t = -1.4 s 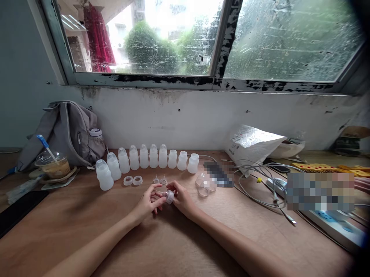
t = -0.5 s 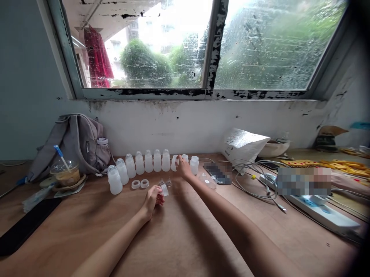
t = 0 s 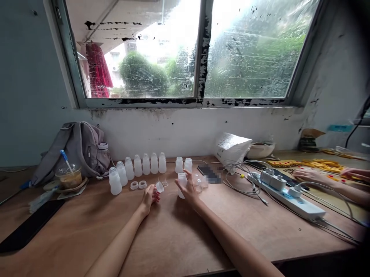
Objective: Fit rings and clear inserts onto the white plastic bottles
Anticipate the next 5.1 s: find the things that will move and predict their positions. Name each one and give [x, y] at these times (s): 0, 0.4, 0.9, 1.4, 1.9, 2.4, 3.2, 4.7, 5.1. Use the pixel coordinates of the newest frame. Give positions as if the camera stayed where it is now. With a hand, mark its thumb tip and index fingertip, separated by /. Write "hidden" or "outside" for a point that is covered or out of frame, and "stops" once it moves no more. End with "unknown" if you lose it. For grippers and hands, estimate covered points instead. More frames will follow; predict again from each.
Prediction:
white plastic bottle: [182, 185] [172, 190] [172, 189] [171, 190] [172, 189] [172, 189] [171, 189] [172, 196] [164, 195]
white ring with clear teat: [160, 187] [160, 187] [160, 189] [160, 189] [161, 189] [162, 187] [161, 188] [163, 187] [164, 181]
left hand: [156, 186]/[158, 189] [156, 185]/[156, 186] [157, 183]/[156, 192] [156, 183]/[155, 194] [158, 185]/[157, 189] [157, 186]/[157, 182] [158, 184]/[157, 185] [161, 188]/[163, 185] [166, 191]/[167, 187]
right hand: [178, 180]/[182, 172] [170, 195]/[170, 183] [173, 193]/[168, 182] [173, 194]/[167, 183] [173, 194]/[168, 182] [173, 193]/[170, 182] [173, 195]/[169, 183] [168, 195]/[167, 191] [176, 184]/[175, 188]

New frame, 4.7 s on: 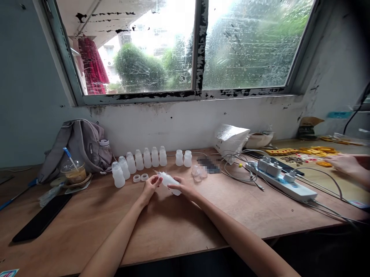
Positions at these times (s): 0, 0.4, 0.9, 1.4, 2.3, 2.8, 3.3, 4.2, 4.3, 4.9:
white plastic bottle: [173, 185] [166, 185] [162, 184] [162, 184] [164, 184] [165, 185] [166, 190] stops
white ring with clear teat: [164, 178] [165, 172] [169, 175] [172, 179] [173, 180] [174, 181] [178, 188] stops
clear bottle cap: [198, 178] [198, 178] [196, 173] [179, 176] [178, 179] [178, 181] [183, 188] stops
left hand: [163, 179]/[164, 177] [167, 181]/[168, 178] [164, 179]/[161, 176] [164, 179]/[163, 179] [163, 179]/[163, 180] [164, 180]/[163, 181] [162, 179]/[167, 183] stops
right hand: [169, 185]/[168, 182] [176, 175]/[176, 179] [193, 171]/[197, 172] [184, 178]/[182, 171] [182, 179]/[178, 174] [182, 180]/[177, 174] [181, 171]/[174, 182] [180, 172]/[176, 186] stops

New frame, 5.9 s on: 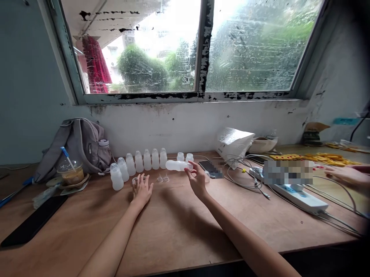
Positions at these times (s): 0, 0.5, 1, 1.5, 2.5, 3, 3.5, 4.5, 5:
white plastic bottle: [182, 166] [171, 160] stops
white ring with clear teat: [172, 165] [171, 153] stops
white screw ring: [147, 182] [149, 183] [152, 184] [151, 185] [157, 182] [157, 193] [158, 189] [162, 188] [163, 188]
clear silicone teat: [166, 179] [166, 179] [166, 179] [166, 179] [166, 183] [165, 186] [161, 187] [163, 184] [163, 185]
clear bottle cap: [168, 165] [171, 150] stops
left hand: [152, 184]/[150, 177] [152, 186]/[150, 184] [153, 186]/[152, 186] [155, 187]/[151, 179] [159, 186]/[157, 179] [161, 198]/[157, 190] [156, 184]/[158, 185] [161, 187]/[163, 185] [161, 188]/[164, 186]
right hand: [186, 168]/[188, 161] [172, 152]/[172, 147] [171, 153]/[172, 148] [171, 153]/[172, 148] [161, 190]/[157, 192] [165, 183]/[162, 184] [164, 191]/[158, 184] [164, 185]/[165, 184] [164, 186]/[164, 184]

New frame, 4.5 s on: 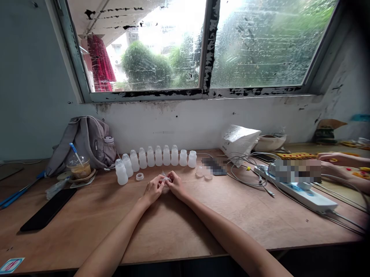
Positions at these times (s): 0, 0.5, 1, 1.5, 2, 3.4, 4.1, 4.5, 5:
white plastic bottle: [183, 158] [183, 158] [183, 158] [183, 158] [183, 157] [174, 178] [171, 182] [174, 180] [174, 180]
white screw ring: [165, 183] [166, 184] [167, 183] [165, 181] [163, 180] [164, 176] [163, 182] [165, 177] [164, 178]
left hand: [164, 182]/[166, 180] [164, 184]/[166, 181] [162, 186]/[167, 178] [165, 185]/[163, 181] [165, 183]/[159, 183] [163, 180]/[160, 179] [160, 177]/[158, 192] [162, 178]/[163, 175] [161, 175]/[161, 173]
right hand: [167, 180]/[168, 179] [167, 181]/[167, 180] [167, 180]/[167, 178] [168, 177]/[168, 177] [181, 162]/[181, 155] [174, 183]/[173, 172] [178, 185]/[169, 174] [175, 186]/[173, 175] [175, 187]/[172, 175]

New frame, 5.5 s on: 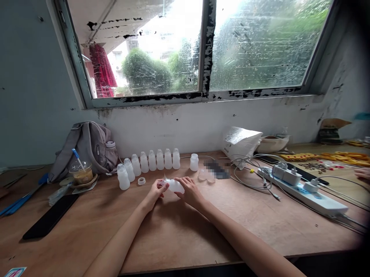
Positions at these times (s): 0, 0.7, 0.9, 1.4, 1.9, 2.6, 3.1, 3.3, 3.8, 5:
white plastic bottle: [177, 187] [172, 189] [172, 189] [172, 189] [173, 190] [164, 189] [168, 191] [168, 191] [169, 193] [172, 198]
white screw ring: [168, 183] [164, 184] [164, 183] [165, 185] [165, 184] [163, 175] [174, 182] [176, 185] [178, 188] [181, 195]
clear silicone teat: [164, 182] [160, 182] [160, 181] [161, 182] [161, 181] [163, 170] [178, 179] [179, 181] [182, 186] [186, 195]
clear bottle cap: [202, 175] [202, 175] [202, 175] [202, 175] [202, 175] [201, 176] [188, 173] [182, 179] [182, 186] [185, 194]
left hand: [167, 184]/[166, 180] [164, 181]/[165, 182] [164, 180]/[166, 182] [165, 182]/[166, 183] [166, 182]/[167, 181] [164, 180]/[163, 179] [170, 186]/[170, 182] [172, 188]/[172, 184] [173, 191]/[174, 186] [169, 185]/[173, 192]

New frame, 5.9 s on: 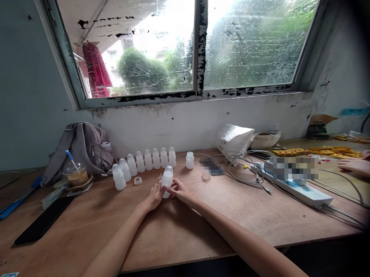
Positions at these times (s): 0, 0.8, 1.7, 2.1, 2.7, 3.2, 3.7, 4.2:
white plastic bottle: [166, 185] [180, 171] [180, 159] stops
white screw ring: [168, 174] [180, 163] [181, 152] stops
white screw ring: [138, 181] [138, 181] [137, 179] [138, 180] [151, 182] [159, 184] [161, 188] [164, 184]
clear silicone teat: [169, 168] [180, 159] [180, 149] stops
clear silicone teat: [161, 177] [161, 177] [161, 177] [161, 177] [160, 180] [165, 182] stops
clear bottle cap: [169, 169] [180, 159] [180, 149] stops
left hand: [165, 187]/[166, 183] [159, 186]/[160, 179] [146, 184]/[143, 179] [146, 184]/[143, 178] [153, 185]/[152, 183] [161, 188]/[160, 180] [160, 184]/[160, 186] [160, 183]/[164, 182]
right hand: [167, 189]/[168, 184] [180, 178]/[184, 174] [179, 166]/[183, 167] [178, 166]/[179, 167] [162, 179]/[163, 177] [169, 185]/[164, 181] [170, 188]/[164, 182] [167, 184]/[167, 183]

